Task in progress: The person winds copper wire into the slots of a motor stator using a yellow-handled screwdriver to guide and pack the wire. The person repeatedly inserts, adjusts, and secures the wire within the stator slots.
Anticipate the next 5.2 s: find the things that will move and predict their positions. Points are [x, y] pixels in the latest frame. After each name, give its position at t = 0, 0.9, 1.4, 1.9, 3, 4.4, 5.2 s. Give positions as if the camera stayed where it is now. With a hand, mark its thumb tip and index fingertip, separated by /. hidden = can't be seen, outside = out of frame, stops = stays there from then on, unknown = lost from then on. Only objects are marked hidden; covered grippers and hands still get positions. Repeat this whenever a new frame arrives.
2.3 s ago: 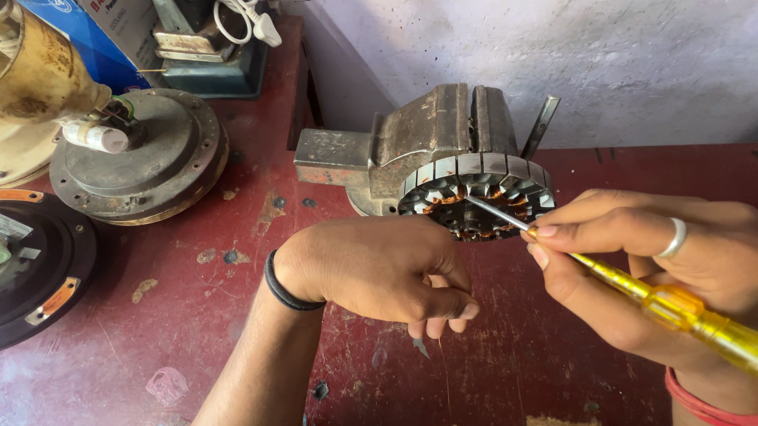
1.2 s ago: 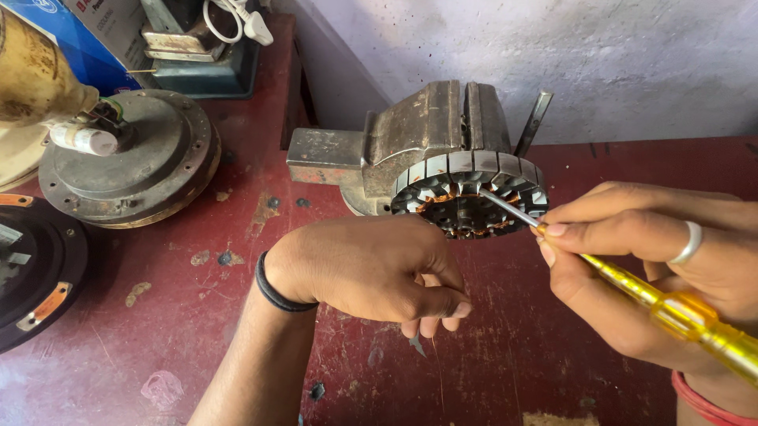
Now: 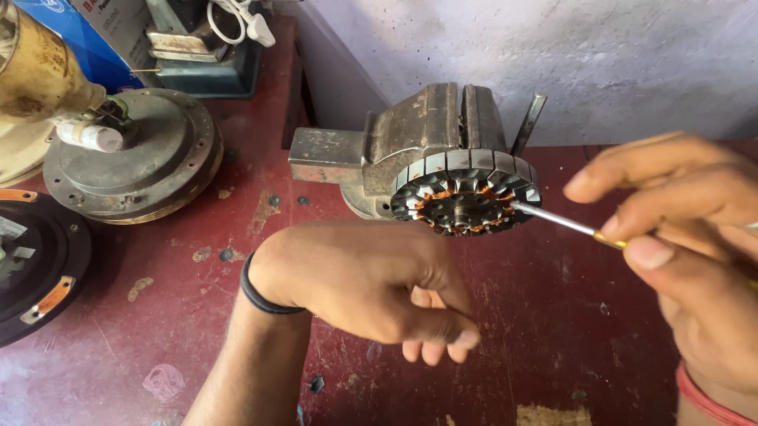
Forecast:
yellow-handled screwdriver: [634, 250] [524, 229] [572, 207] [558, 214] [563, 214] [506, 233] [477, 281]
thin copper wire strand: hidden hidden [447, 265] [463, 271] [462, 273] [455, 214] [443, 241]
left hand: [472, 345]/[454, 358] [463, 305]/[459, 336] [452, 168]/[445, 217] [477, 145]/[454, 166] [477, 140]/[499, 150] [442, 195]/[464, 166] [465, 196]/[469, 168]
right hand: [616, 224]/[611, 218] [487, 232]/[479, 220] [501, 210]/[496, 208] [498, 203]/[498, 208] [504, 187]/[502, 204] [463, 222]/[460, 230] [439, 262]/[469, 301]

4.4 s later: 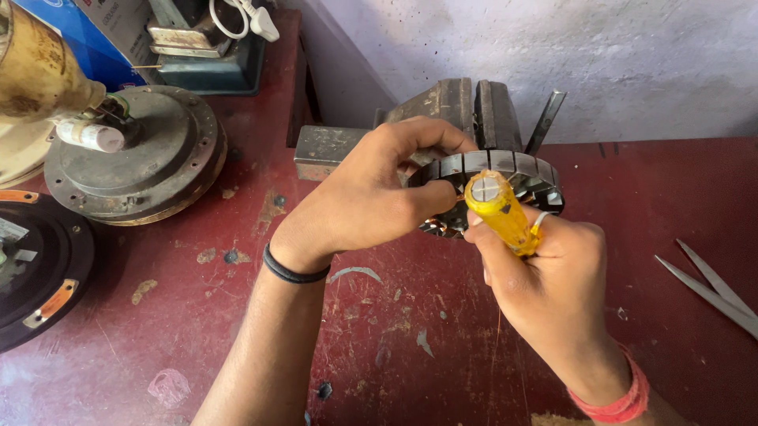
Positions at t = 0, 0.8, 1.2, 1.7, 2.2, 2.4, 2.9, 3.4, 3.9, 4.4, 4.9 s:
yellow-handled screwdriver: [518, 234] [487, 285] [481, 308] [397, 397] [580, 299] [664, 250] [659, 263] [666, 223] [643, 244] [676, 233] [704, 227]
thin copper wire strand: [463, 213] [451, 243] [446, 254] [420, 302] [434, 282] [434, 282] [429, 312] [413, 314] stops
left hand: [451, 194]/[474, 163] [475, 196]/[480, 166] [482, 200]/[478, 168] [478, 208]/[477, 176] [467, 207]/[466, 154] [443, 186]/[418, 164] [470, 262]/[458, 263] [449, 244]/[465, 253] [448, 246]/[468, 259] stops
right hand: [473, 222]/[469, 231] [448, 265]/[479, 305] [437, 280]/[485, 318] [402, 402]/[398, 391] [520, 360]/[506, 364] [680, 227]/[589, 252] [568, 229]/[585, 217] [585, 195]/[595, 196] [554, 215]/[559, 220] [597, 209]/[604, 205] [624, 200]/[629, 199]

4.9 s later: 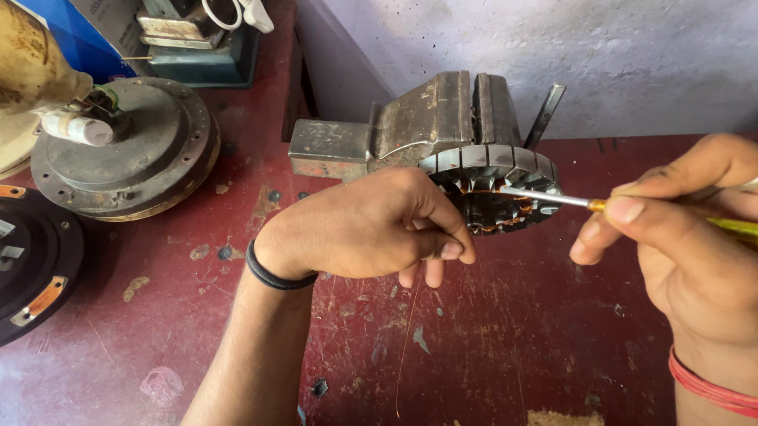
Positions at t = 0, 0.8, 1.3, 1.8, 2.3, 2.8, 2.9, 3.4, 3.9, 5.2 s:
yellow-handled screwdriver: [717, 225] [717, 229] [656, 303] [597, 311] [663, 310] [624, 262] [607, 246] [543, 200] [561, 191] [714, 419]
thin copper wire strand: [411, 311] [411, 314] [409, 315] [410, 316] [416, 304] [409, 306] [406, 314] [423, 302] [437, 293] [442, 306]
left hand: [446, 245]/[468, 258] [445, 246]/[467, 258] [444, 250]/[464, 261] [442, 247]/[461, 260] [446, 252]/[469, 266] [441, 250]/[463, 265] [440, 252]/[462, 267] [455, 262]/[484, 264] [419, 406]/[443, 384] [415, 420]/[423, 396]
right hand: [632, 196]/[638, 196] [615, 195]/[622, 206] [555, 227]/[573, 237] [527, 227]/[550, 228] [569, 239]/[584, 249] [588, 181]/[581, 179] [583, 178]/[575, 177] [543, 166]/[540, 153] [554, 167]/[551, 147] [537, 265]/[538, 234]

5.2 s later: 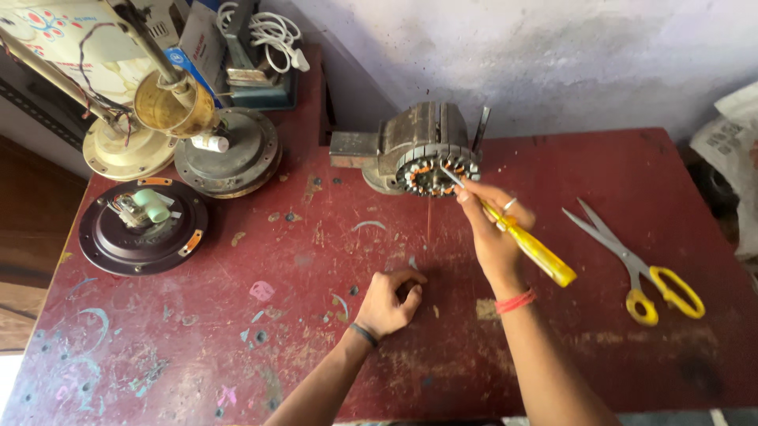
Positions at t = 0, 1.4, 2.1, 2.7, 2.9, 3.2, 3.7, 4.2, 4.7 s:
yellow-handled screwdriver: [503, 222] [498, 221] [518, 235] [524, 251] [527, 258] [531, 270] stops
thin copper wire strand: [429, 231] [433, 247] [434, 293] [451, 296] hidden hidden hidden hidden hidden
left hand: [417, 290]/[421, 282] [409, 272]/[429, 267] [421, 354]/[434, 364] [475, 404]/[489, 413] [473, 422]/[494, 417] [395, 228]/[412, 234] [486, 405]/[505, 418] [390, 228]/[411, 233] [461, 350]/[485, 360]
right hand: [466, 195]/[467, 182] [460, 190]/[463, 181] [501, 240]/[504, 238] [468, 211]/[460, 214] [435, 189]/[430, 193] [433, 344]/[425, 337] [464, 209]/[446, 221] [424, 357]/[415, 353] [461, 217]/[445, 238]

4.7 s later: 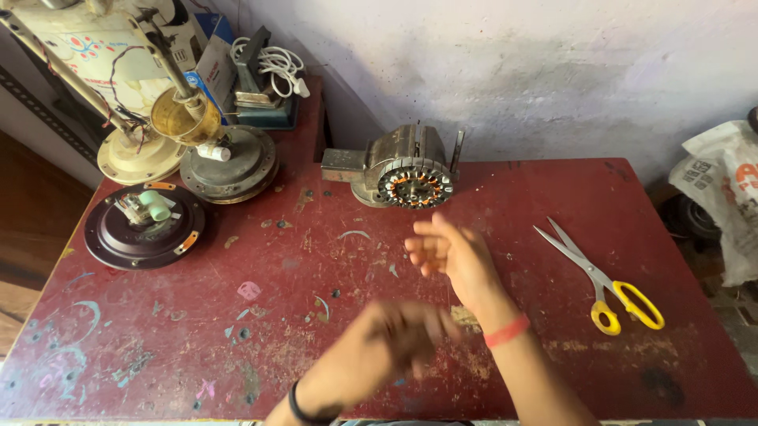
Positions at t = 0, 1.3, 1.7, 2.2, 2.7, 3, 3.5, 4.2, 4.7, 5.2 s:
thin copper wire strand: hidden [422, 225] hidden hidden hidden hidden hidden [399, 217] [399, 220] [403, 236]
left hand: [419, 334]/[439, 344] [416, 261]/[432, 262] [430, 303]/[445, 302] [398, 176]/[404, 194] [403, 170]/[412, 187] [405, 173]/[411, 190] [401, 192]/[402, 211] [395, 227]/[394, 248] [397, 241]/[393, 263] [407, 271]/[408, 291]
right hand: [431, 222]/[417, 241] [435, 190]/[437, 163] [412, 195]/[411, 181] [416, 183]/[417, 178] [417, 176]/[427, 158] [418, 177]/[420, 148] [415, 184]/[420, 158] [414, 187]/[413, 167] stops

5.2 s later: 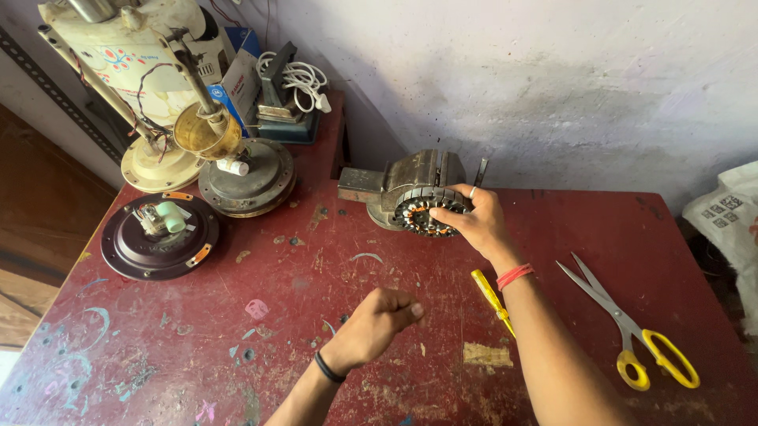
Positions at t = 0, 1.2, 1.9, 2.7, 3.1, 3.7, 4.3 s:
yellow-handled screwdriver: [503, 315] [503, 315] [503, 315] [506, 224] [467, 204] [454, 206] [459, 211]
thin copper wire strand: [420, 272] hidden hidden [417, 253] stops
left hand: [421, 307]/[422, 327] outside [409, 284]/[412, 277] [388, 239]/[375, 207] [387, 237]/[372, 201] stops
right hand: [434, 212]/[437, 195] [425, 248]/[432, 243] [485, 348]/[487, 322] [490, 248]/[496, 242] [462, 228]/[472, 228] [451, 224]/[459, 225] [455, 227]/[464, 227]

